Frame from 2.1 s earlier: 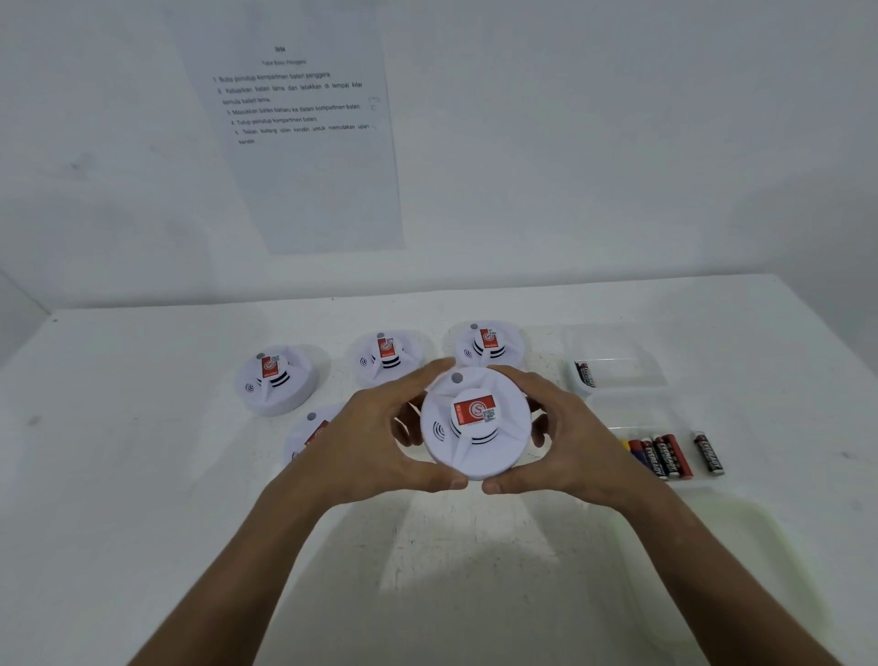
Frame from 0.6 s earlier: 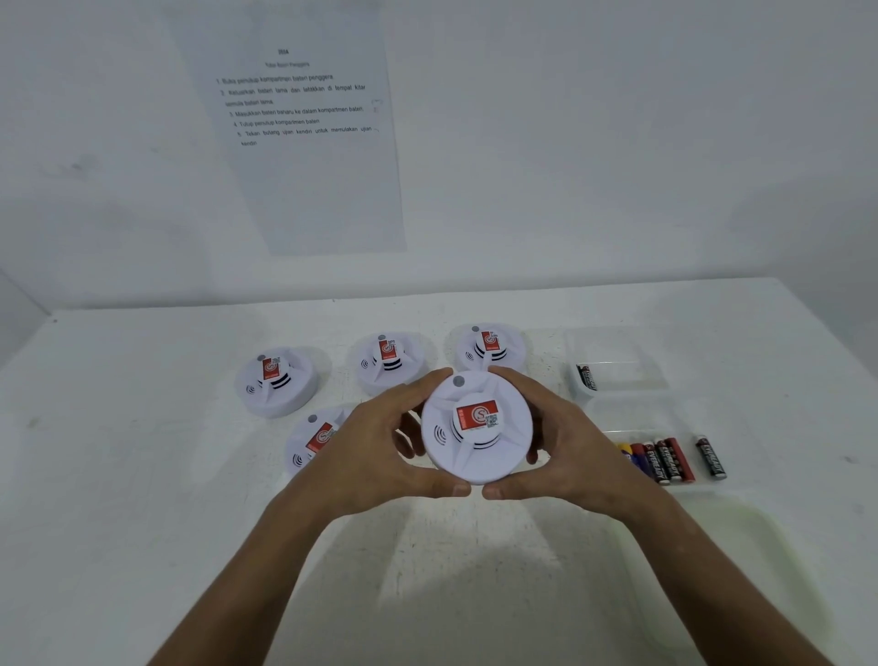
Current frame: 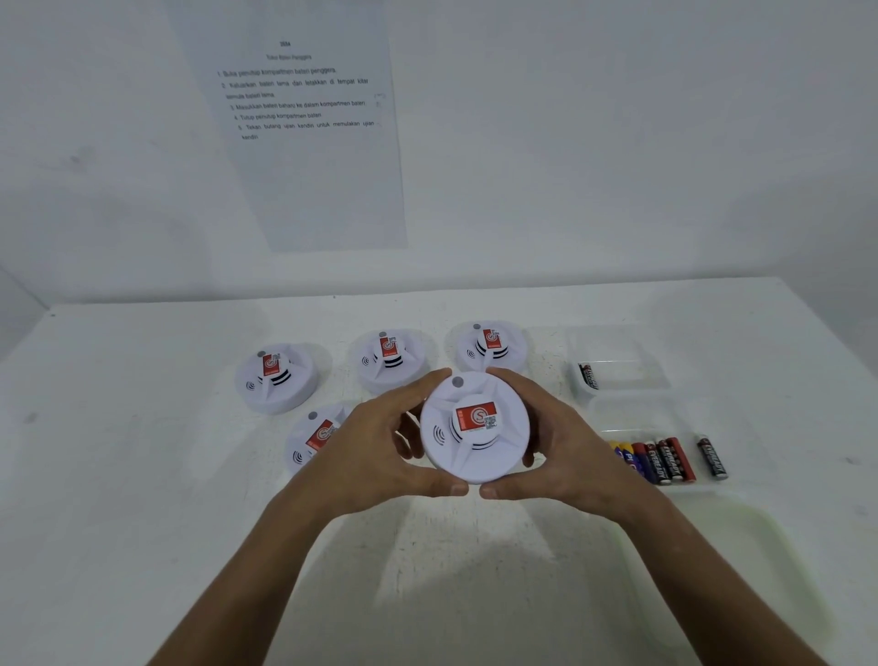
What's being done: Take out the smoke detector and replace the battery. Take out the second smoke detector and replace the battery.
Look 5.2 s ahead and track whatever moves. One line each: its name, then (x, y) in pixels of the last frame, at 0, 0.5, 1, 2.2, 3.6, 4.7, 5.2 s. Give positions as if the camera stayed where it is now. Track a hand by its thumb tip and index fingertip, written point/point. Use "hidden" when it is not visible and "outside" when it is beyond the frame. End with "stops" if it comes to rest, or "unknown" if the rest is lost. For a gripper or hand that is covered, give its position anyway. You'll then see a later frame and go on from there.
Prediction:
white round smoke detector: (318, 437) (318, 437) (318, 437) (297, 467) (392, 513) (386, 534) (431, 502)
white detector back plate: hidden hidden hidden hidden (412, 466) (403, 478) (333, 514)
left hand: (471, 480)/(468, 378) (466, 481)/(455, 385) (461, 479)/(449, 398) (336, 492)/(299, 443) (402, 523)/(391, 435) (397, 546)/(373, 466) (337, 565)/(311, 513)
right hand: (480, 485)/(482, 375) (475, 486)/(479, 380) (459, 490)/(469, 401) (345, 499)/(355, 415) (406, 539)/(400, 414) (403, 556)/(396, 439) (446, 546)/(437, 423)

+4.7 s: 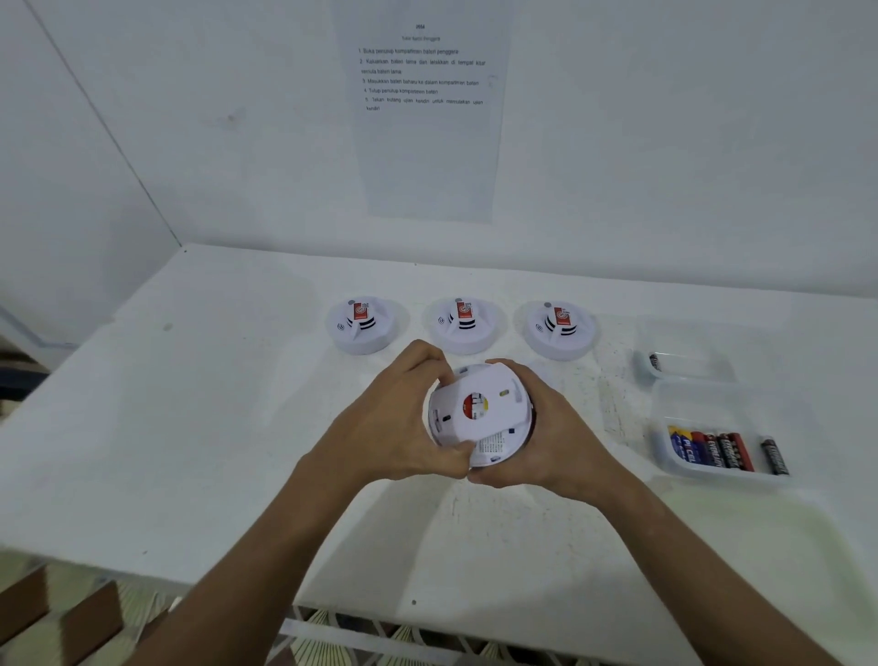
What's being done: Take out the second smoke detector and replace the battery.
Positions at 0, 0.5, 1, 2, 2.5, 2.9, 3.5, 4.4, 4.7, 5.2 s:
white round smoke detector: (481, 415) (516, 408) (531, 407) (824, 384) (860, 368) (865, 368) (869, 359) (860, 380) (867, 371) outside
white detector back plate: (477, 405) (405, 437) stops
red and black battery: hidden (486, 407) (499, 407) (760, 381) (722, 317) (667, 365) hidden hidden hidden (737, 361)
red and black battery: hidden (501, 407) (511, 406) (778, 383) (819, 366) (823, 368) (823, 360) (817, 374) (850, 358) (688, 342)
left hand: (470, 455)/(453, 392) (406, 477)/(386, 434) (495, 432)/(495, 399) (777, 401)/(760, 380) (730, 314)/(723, 309) (685, 347)/(679, 346) (789, 339)/(785, 325) (837, 395)/(832, 352) (871, 360)/(855, 344) (709, 337)/(694, 328)
right hand: (468, 471)/(475, 373) (506, 473)/(510, 369) (518, 471)/(522, 363) (786, 432)/(791, 344) (821, 425)/(832, 336) (828, 426)/(834, 337) (840, 420)/(834, 327) (828, 433)/(821, 341) (828, 421)/(840, 331) (854, 418)/(862, 333)

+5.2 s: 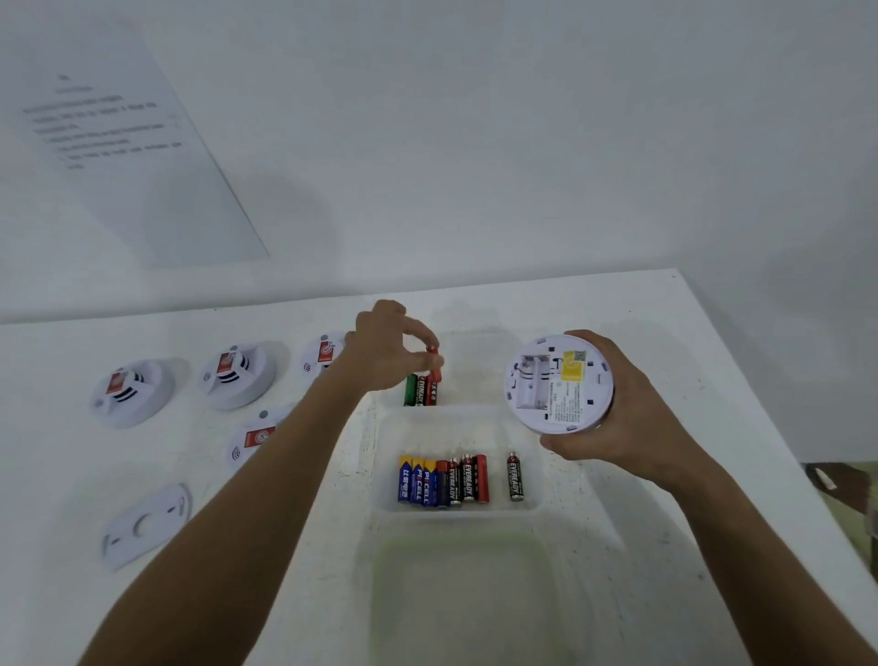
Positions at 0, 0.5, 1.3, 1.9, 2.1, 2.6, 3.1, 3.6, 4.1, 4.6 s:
white round smoke detector: (560, 386) (562, 390) (607, 439) (569, 441) (567, 441) (539, 442) (548, 429) (560, 438) (550, 436) (545, 436)
red and black battery: (435, 365) (442, 389) stops
black Eveready battery: (514, 478) (514, 478) (512, 478) (535, 419) (541, 438) (519, 439) (530, 426) (542, 437) (529, 434) (522, 433)
black Eveready battery: (469, 479) (469, 479) (469, 479) (469, 479) (469, 479) (469, 479) (469, 479) (467, 470) (491, 420) (504, 437)
left hand: (447, 359)/(439, 349) (450, 374)/(446, 360) (526, 484)/(518, 454) (536, 404)/(532, 388) (540, 419)/(539, 389) (535, 511)/(522, 407) (474, 457)/(470, 418) (480, 487)/(474, 441) (504, 426)/(503, 402) (516, 459)/(509, 408)
right hand: (544, 440)/(548, 344) (547, 447)/(552, 350) (595, 508)/(599, 395) (549, 505)/(552, 387) (549, 505)/(544, 385) (510, 492)/(513, 383) (539, 494)/(538, 384) (551, 505)/(550, 392) (537, 503)/(538, 390) (531, 501)/(535, 388)

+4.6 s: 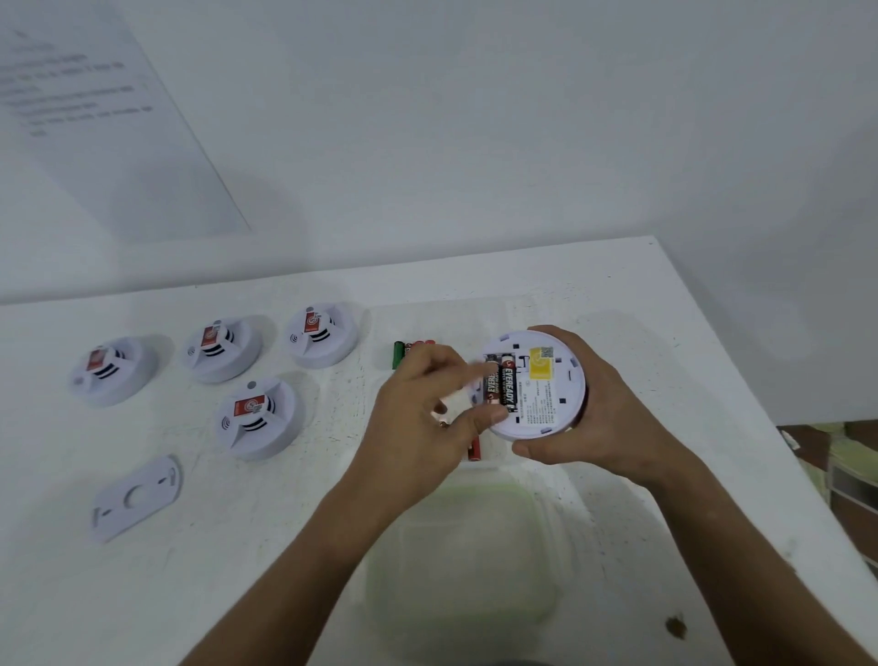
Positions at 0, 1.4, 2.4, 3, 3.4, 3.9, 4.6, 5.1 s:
white round smoke detector: (530, 384) (163, 456) (131, 493) (62, 478) (85, 452) (81, 437) (57, 454) (48, 458)
white detector back plate: (136, 497) (136, 497) (1, 483) (35, 475) (68, 450) (71, 434) hidden hidden
black Eveready battery: (508, 383) (143, 459) (119, 491) hidden hidden hidden hidden hidden
black Eveready battery: (491, 384) (101, 469) (74, 497) hidden hidden hidden hidden hidden
left hand: (503, 405)/(495, 358) (122, 434)/(127, 382) (28, 517)/(18, 412) (27, 525)/(70, 431) (53, 494)/(101, 410) (36, 470)/(73, 383) (17, 513)/(38, 404) (21, 519)/(45, 414)
right hand: (517, 445)/(519, 340) (154, 521)/(151, 406) (104, 563)/(141, 439) (57, 544)/(78, 420) (75, 508)/(85, 404) (80, 497)/(98, 383) (61, 522)/(83, 400) (43, 520)/(57, 414)

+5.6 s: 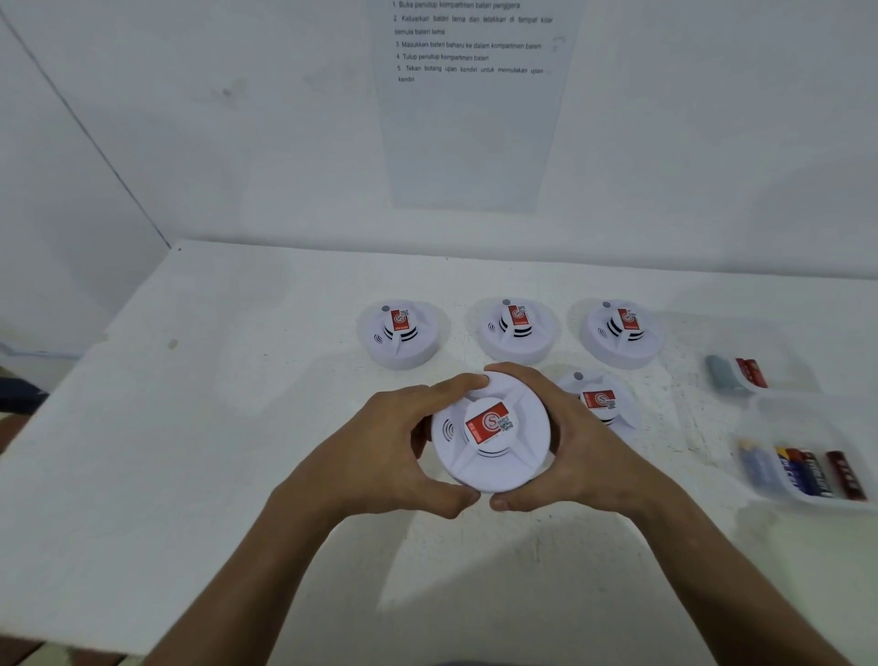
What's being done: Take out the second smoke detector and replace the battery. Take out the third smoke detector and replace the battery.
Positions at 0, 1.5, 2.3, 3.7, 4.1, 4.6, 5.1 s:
white round smoke detector: (490, 431) (483, 416) (481, 415) (464, 398) (462, 400) (463, 409) (463, 409)
left hand: (475, 493)/(490, 382) (485, 478)/(478, 364) (480, 474)/(476, 368) (463, 447)/(456, 365) (459, 445)/(447, 380) (411, 351)/(391, 317) (380, 385)/(370, 355)
right hand: (489, 492)/(483, 382) (490, 474)/(492, 362) (486, 472)/(489, 366) (458, 452)/(480, 364) (455, 431)/(472, 390) (432, 362)/(455, 291) (401, 376)/(414, 312)

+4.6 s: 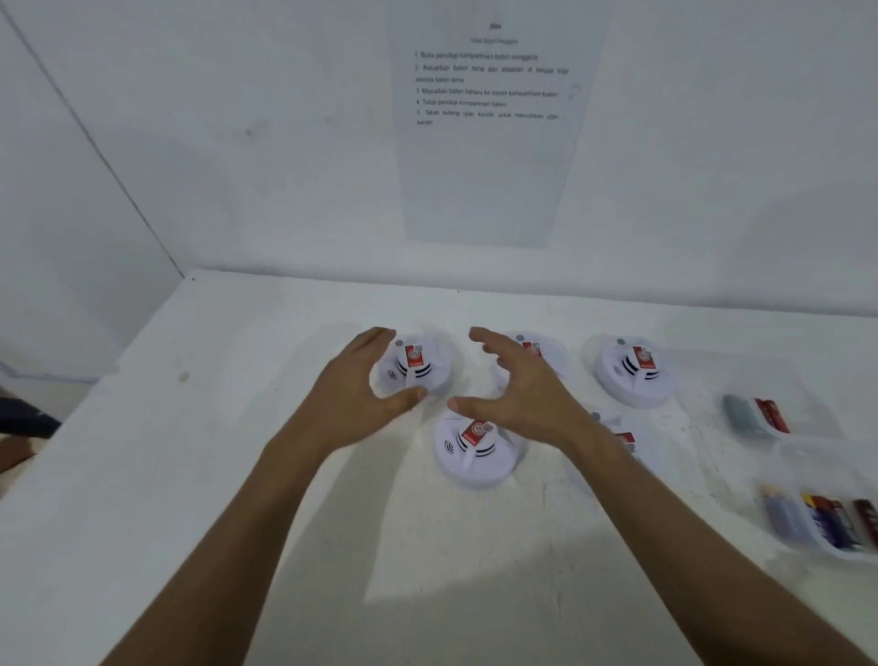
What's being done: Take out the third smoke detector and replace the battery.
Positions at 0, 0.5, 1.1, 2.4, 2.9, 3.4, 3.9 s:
white round smoke detector: (414, 365) (414, 365) (628, 371) outside outside outside outside
white detector back plate: hidden hidden (602, 369) outside (763, 555) (762, 578) (762, 578)
blue and yellow battery: hidden hidden hidden hidden outside (877, 503) outside
left hand: (427, 390)/(407, 355) (392, 421)/(382, 389) (596, 410)/(588, 322) outside (813, 617)/(732, 545) (858, 550)/(807, 486) outside
right hand: (449, 402)/(470, 329) (415, 414)/(427, 346) (605, 442)/(617, 313) outside outside outside outside

